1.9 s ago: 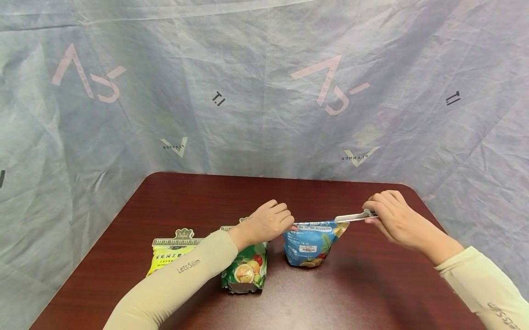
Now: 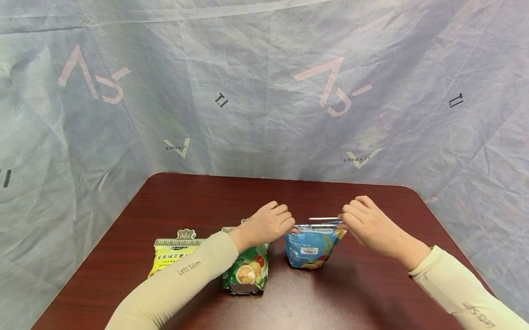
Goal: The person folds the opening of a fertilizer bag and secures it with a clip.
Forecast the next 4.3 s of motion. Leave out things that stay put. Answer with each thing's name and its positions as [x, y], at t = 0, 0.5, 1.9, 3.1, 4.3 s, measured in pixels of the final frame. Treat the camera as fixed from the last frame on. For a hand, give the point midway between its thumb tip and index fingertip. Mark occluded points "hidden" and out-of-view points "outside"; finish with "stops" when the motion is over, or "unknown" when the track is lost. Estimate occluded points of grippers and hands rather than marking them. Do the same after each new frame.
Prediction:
white piano-key bag clip: [341, 220] [334, 221] [313, 225] stops
left hand: [294, 228] [294, 230] [287, 232] [283, 230] [287, 228]
right hand: [343, 225] [338, 225] [315, 229] [309, 229] [307, 231]

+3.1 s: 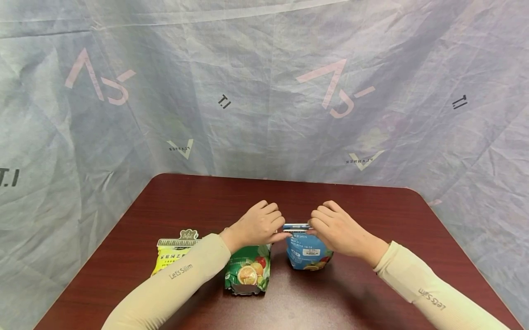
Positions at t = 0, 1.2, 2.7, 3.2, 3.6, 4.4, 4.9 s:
right hand: [310, 230] [309, 232] [318, 228] [331, 226] [340, 227] [347, 230] [347, 231]

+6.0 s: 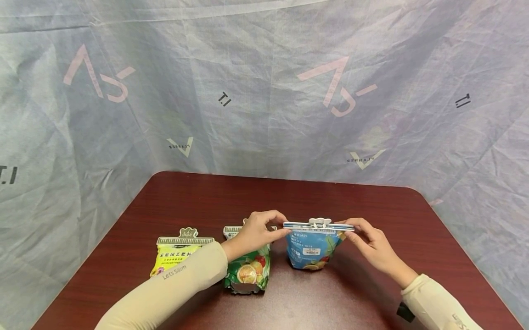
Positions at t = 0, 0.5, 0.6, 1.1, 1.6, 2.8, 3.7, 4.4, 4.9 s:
blue fertilizer bag: [313, 248] [313, 248] [313, 248] [312, 247] [313, 247] [316, 256] [320, 264] stops

